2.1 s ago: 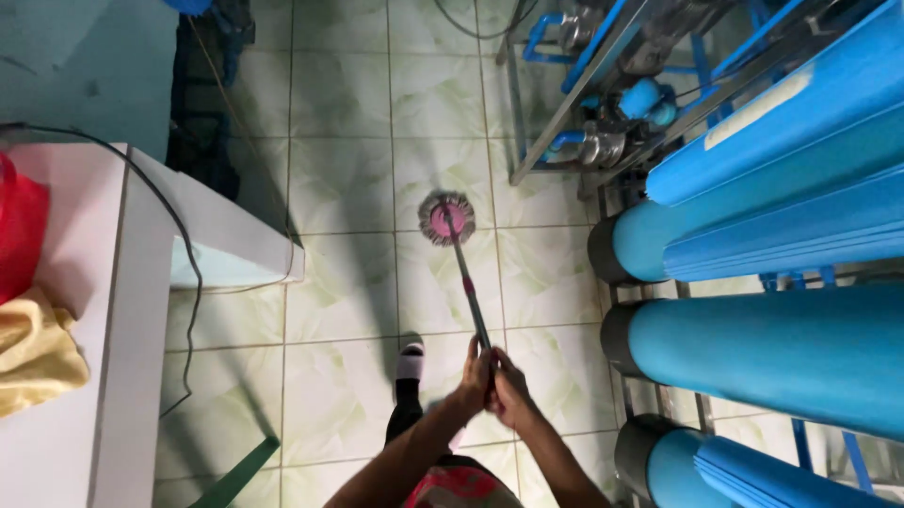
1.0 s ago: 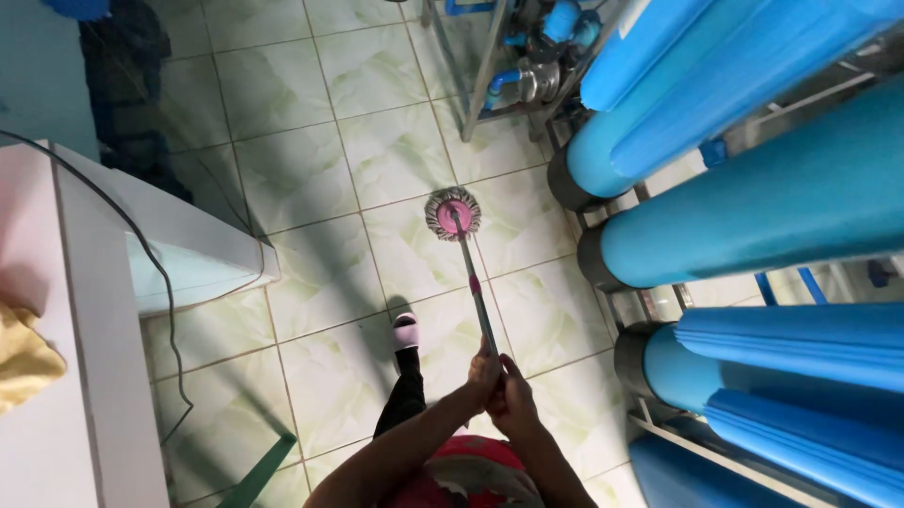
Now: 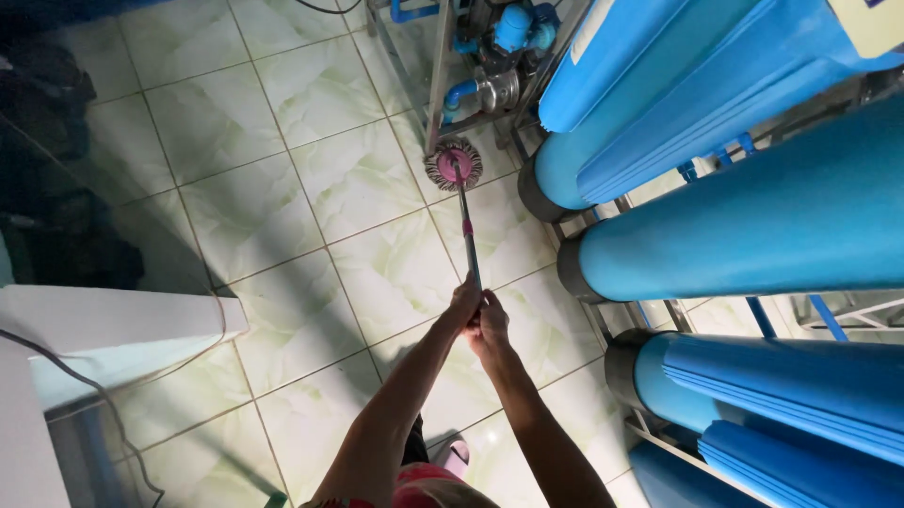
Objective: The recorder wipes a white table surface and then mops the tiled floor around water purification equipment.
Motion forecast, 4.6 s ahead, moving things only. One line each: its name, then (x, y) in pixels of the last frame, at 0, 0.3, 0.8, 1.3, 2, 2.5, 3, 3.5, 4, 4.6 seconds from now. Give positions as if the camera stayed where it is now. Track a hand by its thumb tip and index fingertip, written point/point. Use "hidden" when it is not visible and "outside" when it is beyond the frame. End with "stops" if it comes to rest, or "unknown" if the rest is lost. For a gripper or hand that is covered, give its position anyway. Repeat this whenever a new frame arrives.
spin mop with round pink head: (455, 168) (474, 209) (508, 191) (517, 226) (517, 229) (484, 252) (466, 237) (435, 242) (442, 230) (368, 364)
left hand: (471, 267)/(480, 296) (495, 361)/(487, 337) (513, 304)/(518, 316) (524, 371)/(513, 347) (516, 354)/(511, 342) (497, 387)/(489, 369) (475, 380)/(475, 361) (470, 391)/(465, 371) (461, 339)/(461, 334) (463, 483)/(456, 469)
right hand: (481, 300)/(479, 288) (500, 378)/(495, 364) (516, 334)/(519, 316) (532, 396)/(527, 378) (521, 378)/(518, 361) (501, 416)/(498, 398) (478, 398)/(480, 383) (478, 407)/(475, 391) (463, 355)/(461, 341) outside/(458, 491)

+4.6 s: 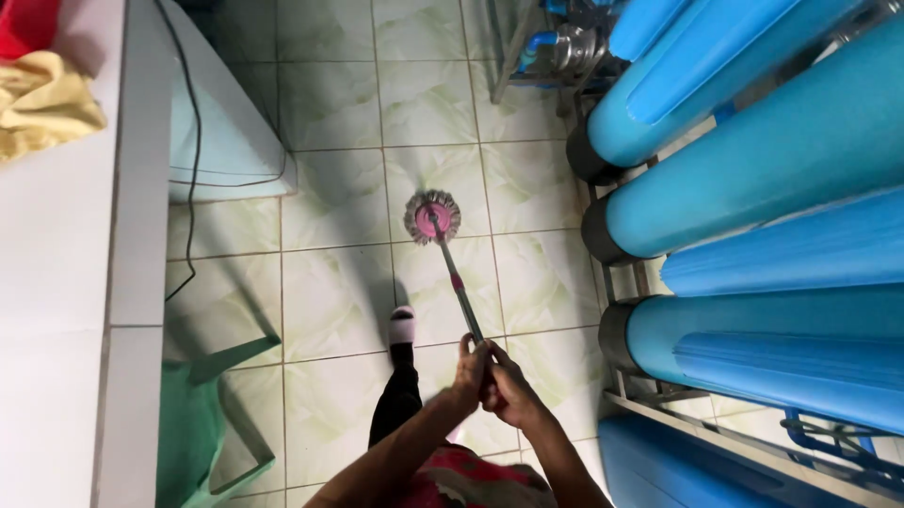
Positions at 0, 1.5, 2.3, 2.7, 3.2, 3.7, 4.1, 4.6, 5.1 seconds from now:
spin mop with round pink head: (434, 220) (328, 219) (298, 120) (306, 155) (306, 154) (275, 232) (237, 250) (168, 214) (170, 244)
left hand: (486, 347)/(480, 342) (394, 337)/(389, 328) (356, 216)/(361, 223) (362, 291)/(357, 289) (377, 278)/(380, 282) (388, 355)/(382, 344) (384, 348)/(370, 342) (285, 285)/(282, 284) (344, 311)/(330, 312)
right hand: (487, 359)/(483, 344) (395, 347)/(395, 330) (346, 212)/(340, 207) (356, 298)/(364, 289) (365, 270)/(362, 254) (392, 370)/(390, 355) (381, 361)/(374, 345) (272, 286)/(266, 279) (336, 316)/(330, 307)

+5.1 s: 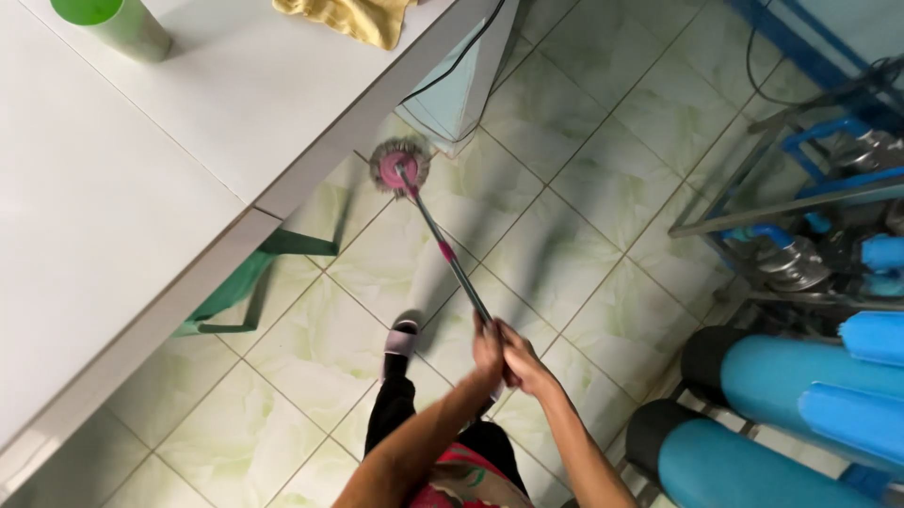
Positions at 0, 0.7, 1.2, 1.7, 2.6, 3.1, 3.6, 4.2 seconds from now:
spin mop with round pink head: (401, 171) (362, 158) (317, 173) (316, 172) (334, 245) (360, 216) (428, 271) (454, 209)
left hand: (492, 321)/(474, 309) (422, 251)/(415, 244) (438, 305)/(425, 298) (410, 275)/(396, 270) (436, 416)/(418, 398) (402, 363)/(405, 354) (360, 432)/(367, 418) (411, 344)/(414, 331)
right hand: (498, 336)/(492, 319) (425, 262)/(419, 244) (443, 318)/(436, 299) (413, 278)/(402, 271) (437, 432)/(434, 411) (394, 377)/(390, 358) (337, 444)/(351, 433) (397, 355)/(403, 339)

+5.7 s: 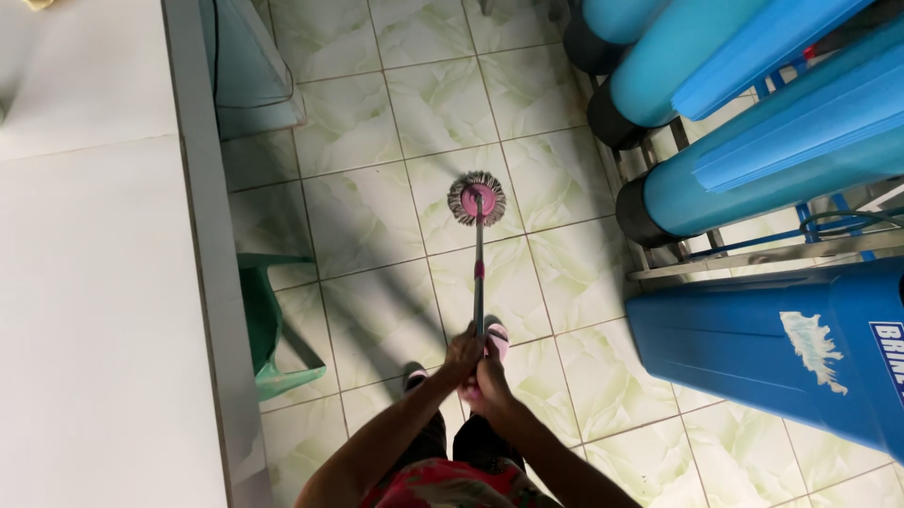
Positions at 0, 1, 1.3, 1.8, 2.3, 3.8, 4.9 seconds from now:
spin mop with round pink head: (477, 202) (531, 187) (545, 150) (567, 82) (586, 126) (647, 228) (621, 270)
left hand: (482, 334)/(479, 327) (516, 326)/(507, 307) (528, 281)/(518, 269) (552, 194)/(548, 192) (557, 283)/(547, 265) (580, 360)/(572, 339) (639, 436)/(642, 447)
right hand: (484, 343)/(473, 349) (521, 331)/(512, 323) (526, 289)/(527, 274) (549, 205)/(553, 190) (566, 277)/(558, 269) (585, 364)/(587, 348) (678, 472)/(670, 446)

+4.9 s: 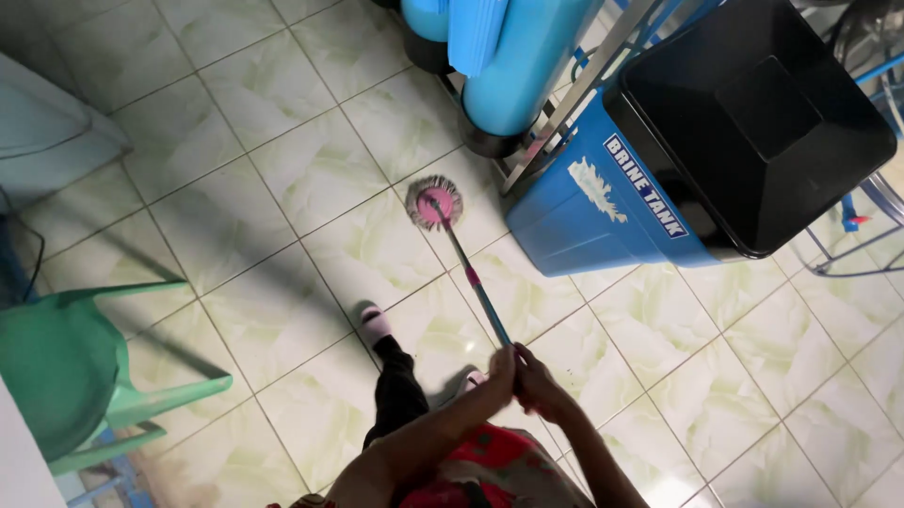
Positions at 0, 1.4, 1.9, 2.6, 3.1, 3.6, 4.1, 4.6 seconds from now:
spin mop with round pink head: (435, 206) (406, 330) (333, 257) (300, 243) (285, 384) (200, 344) (137, 362) (81, 380)
left hand: (513, 345)/(521, 353) (531, 392)/(511, 388) (441, 320)/(428, 316) (409, 323)/(402, 313) (428, 419)/(417, 414) (326, 384)/(325, 375) (299, 406)/(300, 394) (249, 392)/(264, 380)
right hand: (518, 364)/(513, 344) (552, 416)/(536, 403) (446, 333)/(436, 324) (411, 333)/(403, 319) (438, 427)/(425, 417) (318, 402)/(310, 393) (287, 419)/(285, 407) (232, 406)/(224, 400)

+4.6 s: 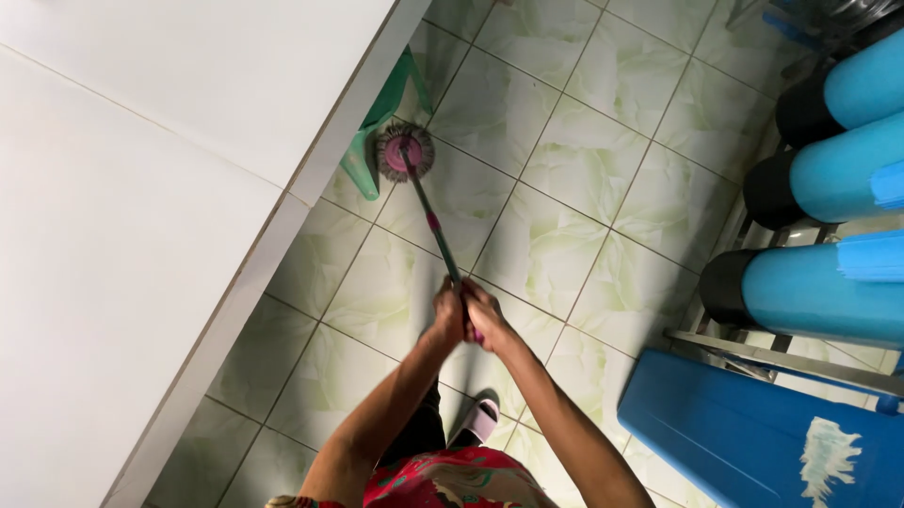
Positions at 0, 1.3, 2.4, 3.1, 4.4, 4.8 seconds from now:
spin mop with round pink head: (404, 154) (319, 281) (404, 295) (564, 300) (754, 425) (810, 411)
left hand: (454, 278)/(464, 279) (445, 363)/(448, 356) (499, 451)/(482, 431) (550, 467)/(542, 439) outside/(628, 497) (674, 457)/(666, 458)
right hand: (465, 289)/(457, 276) (454, 388)/(442, 374) (518, 486)/(507, 464) (564, 506)/(557, 488) outside (686, 499)/(693, 479)

